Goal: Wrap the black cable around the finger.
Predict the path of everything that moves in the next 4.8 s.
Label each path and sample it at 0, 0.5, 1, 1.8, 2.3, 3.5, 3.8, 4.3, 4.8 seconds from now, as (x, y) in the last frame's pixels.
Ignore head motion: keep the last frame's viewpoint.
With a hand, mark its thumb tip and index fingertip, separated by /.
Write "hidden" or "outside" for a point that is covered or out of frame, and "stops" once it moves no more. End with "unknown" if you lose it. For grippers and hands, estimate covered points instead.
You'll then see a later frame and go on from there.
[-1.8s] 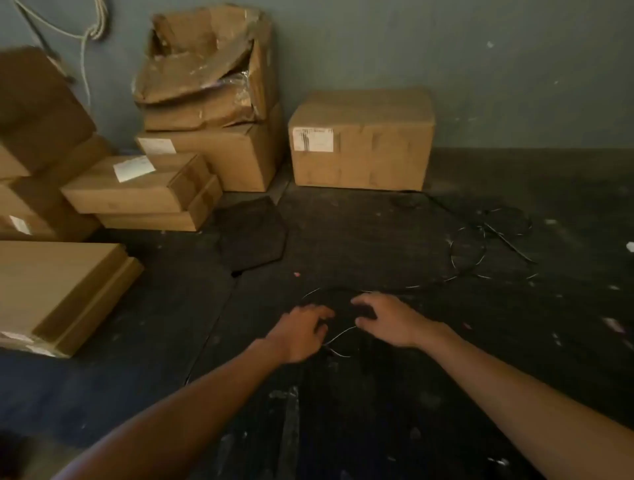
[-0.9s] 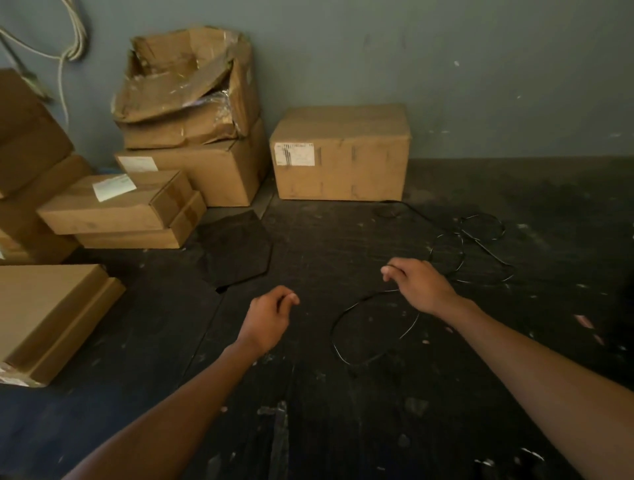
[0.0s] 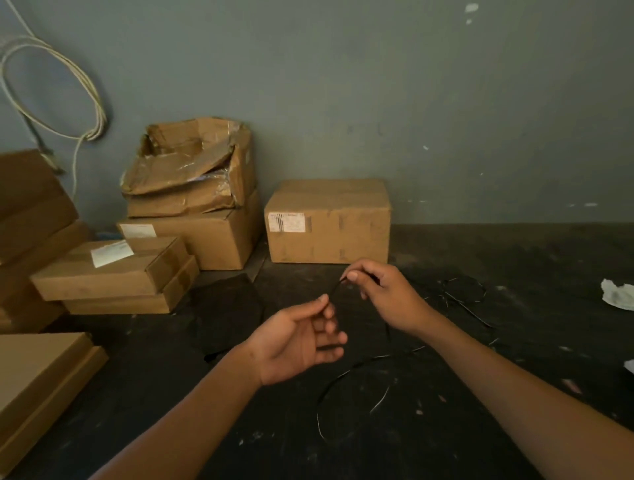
black cable: (381, 341) (375, 347) (361, 327) (401, 290) (373, 293) (320, 274) (335, 271) (336, 279) (338, 257)
left hand: (329, 298)/(333, 316) (320, 266)/(346, 261) (281, 225)/(299, 213) (327, 288)/(351, 281) (335, 273)/(377, 264) (300, 227)/(334, 231) (321, 255)/(352, 257) (339, 264)/(368, 257) (339, 221)/(377, 207)
right hand: (349, 273)/(341, 280) (346, 278)/(334, 278) (306, 331)/(297, 332) (336, 235)/(332, 239) (353, 258)/(338, 261) (326, 262)/(326, 277) (330, 238)/(339, 237) (348, 232)/(351, 236) (354, 278)/(348, 291)

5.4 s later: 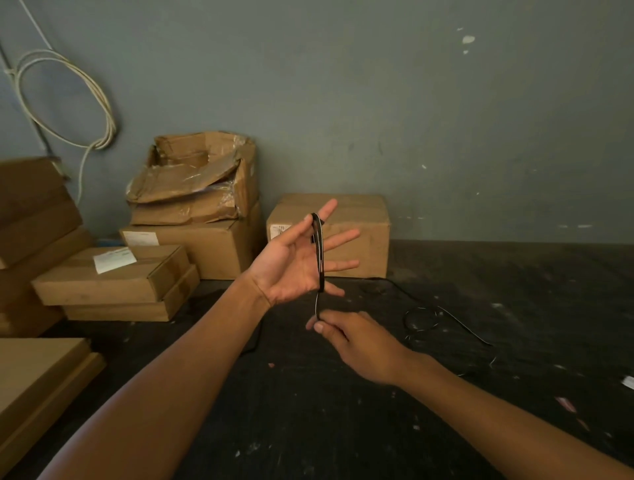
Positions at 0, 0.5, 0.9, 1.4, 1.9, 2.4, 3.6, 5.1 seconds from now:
black cable: (320, 262) (325, 277) (341, 285) (345, 284) (303, 213) (286, 259) (325, 284) (315, 275)
left hand: (317, 219)/(342, 206) (329, 244)/(351, 237) (348, 258)/(373, 253) (355, 248)/(396, 241) (304, 175)/(341, 159) (290, 225)/(315, 215) (333, 249)/(375, 240) (321, 243)/(339, 236)
right hand: (315, 324)/(303, 325) (342, 269)/(347, 271) (355, 232)/(358, 232) (362, 217)/(359, 224) (303, 291)/(294, 300) (290, 291)/(296, 300) (344, 277)/(336, 283) (332, 284)/(338, 289)

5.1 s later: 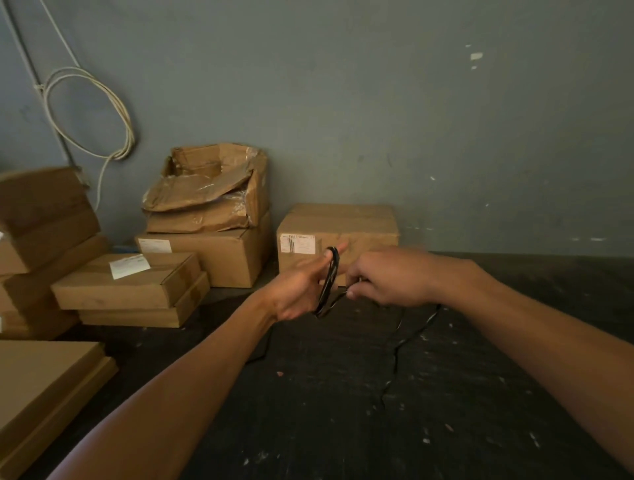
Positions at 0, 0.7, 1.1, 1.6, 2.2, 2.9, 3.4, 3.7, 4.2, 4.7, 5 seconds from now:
black cable: (327, 283) (336, 307) (350, 309) (325, 249) (306, 288) (333, 307) (342, 283) (334, 248) (308, 266) (321, 317) (333, 319)
left hand: (333, 252)/(351, 246) (350, 287)/(370, 279) (365, 282)/(397, 275) (328, 213)/(362, 199) (311, 258)/(333, 250) (346, 279)/(376, 272) (354, 249)/(396, 236) (341, 212)/(380, 198) (309, 232)/(338, 222) (333, 293)/(357, 288) (347, 295)/(376, 290)
right hand: (344, 292)/(350, 298) (365, 246)/(361, 247) (370, 258)/(366, 265) (323, 317)/(309, 326) (325, 294)/(334, 304) (358, 248)/(355, 255) (354, 282)/(343, 283) (316, 329)/(305, 338) (316, 333)/(323, 353) (348, 265)/(354, 268) (355, 253)/(354, 259)

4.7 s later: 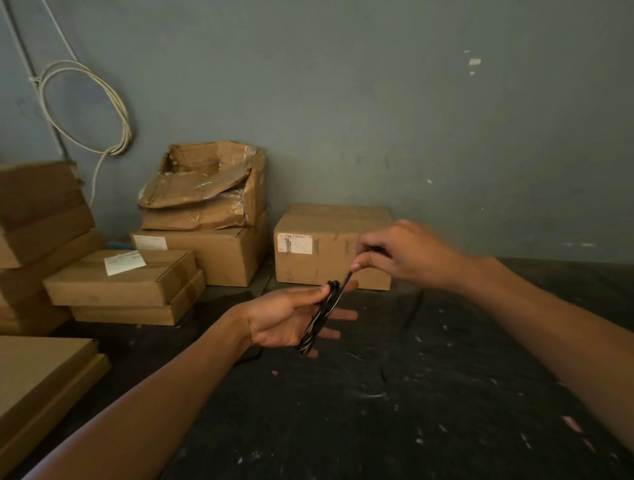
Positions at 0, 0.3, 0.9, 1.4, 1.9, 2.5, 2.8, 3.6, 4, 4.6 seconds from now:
black cable: (319, 317) (331, 318) (328, 232) (294, 243) (303, 291) (327, 336) (340, 333) (337, 241) (319, 259) (327, 322)
left hand: (331, 293)/(355, 289) (345, 294)/(374, 290) (335, 199)/(378, 183) (292, 208)/(319, 196) (309, 263)/(331, 258) (338, 312)/(369, 306) (356, 310)/(392, 303) (336, 206)/(368, 190) (316, 227)/(339, 216) (343, 304)/(361, 298)
right hand: (347, 264)/(353, 268) (353, 253)/(353, 259) (333, 280)/(326, 300) (306, 310)/(310, 331) (327, 278)/(337, 286) (360, 256)/(364, 255) (370, 259)/(368, 267) (326, 331)/(328, 342) (329, 335)/(335, 345) (366, 271)/(361, 275)

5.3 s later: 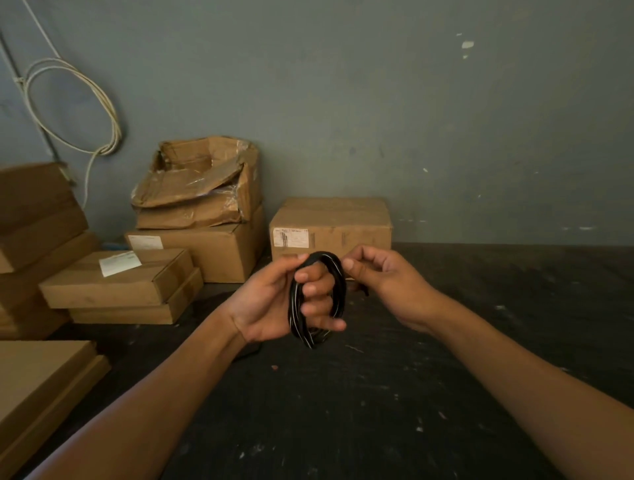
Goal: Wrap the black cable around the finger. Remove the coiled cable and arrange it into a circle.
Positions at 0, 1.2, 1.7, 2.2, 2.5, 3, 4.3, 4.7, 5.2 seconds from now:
black cable: (317, 298) (346, 319) (368, 379) (399, 478) outside (378, 470) (345, 398) (352, 390) (357, 373)
small black cable strap: hidden hidden outside outside outside (407, 442) (348, 363) (358, 370) (361, 398)
left hand: (317, 255)/(308, 279) (317, 290)/(332, 292) (354, 343)/(362, 356) (387, 430)/(388, 445) (381, 441)/(384, 453) (375, 428)/(385, 432) (339, 356)/(354, 366) (350, 363)/(360, 366) (345, 349)/(347, 351)
right hand: (342, 263)/(338, 271) (348, 298)/(344, 285) (372, 353)/(376, 350) (426, 448)/(430, 443) outside (409, 453)/(406, 426) (369, 378)/(364, 382) (361, 379)/(359, 371) (353, 391)/(352, 386)

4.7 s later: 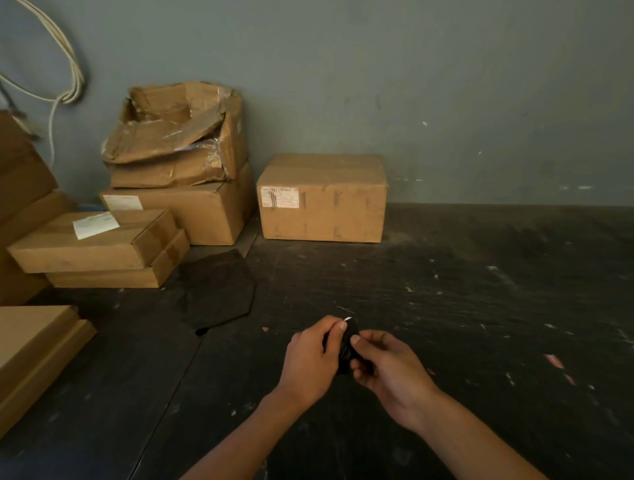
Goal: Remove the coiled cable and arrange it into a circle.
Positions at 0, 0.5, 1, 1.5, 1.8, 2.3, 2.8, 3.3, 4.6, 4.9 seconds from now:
black cable: (344, 353) (349, 337) (356, 341) (344, 354) (347, 358) (363, 376) (362, 392) (362, 352) (367, 400) (364, 404)
small black cable strap: (351, 336) (354, 365) (342, 318) (338, 328) (343, 333) (354, 345) (357, 359) (391, 337) (380, 433) (377, 435)
small black cable strap: hidden hidden hidden hidden hidden hidden hidden hidden outside (459, 461)
left hand: (342, 327)/(353, 329) (337, 313)/(338, 315) (339, 324)/(336, 316) (334, 329)/(338, 333) (339, 331)/(343, 336) (350, 345)/(358, 354) (351, 351)/(359, 369) (344, 359)/(350, 357) (357, 373)/(366, 362) (356, 376)/(372, 362)
right hand: (353, 343)/(351, 334) (345, 354)/(344, 349) (350, 340)/(344, 331) (355, 348)/(355, 335) (350, 350)/(345, 328) (361, 347)/(356, 344) (361, 358)/(359, 356) (392, 332)/(386, 335) outside (461, 471)/(444, 442)

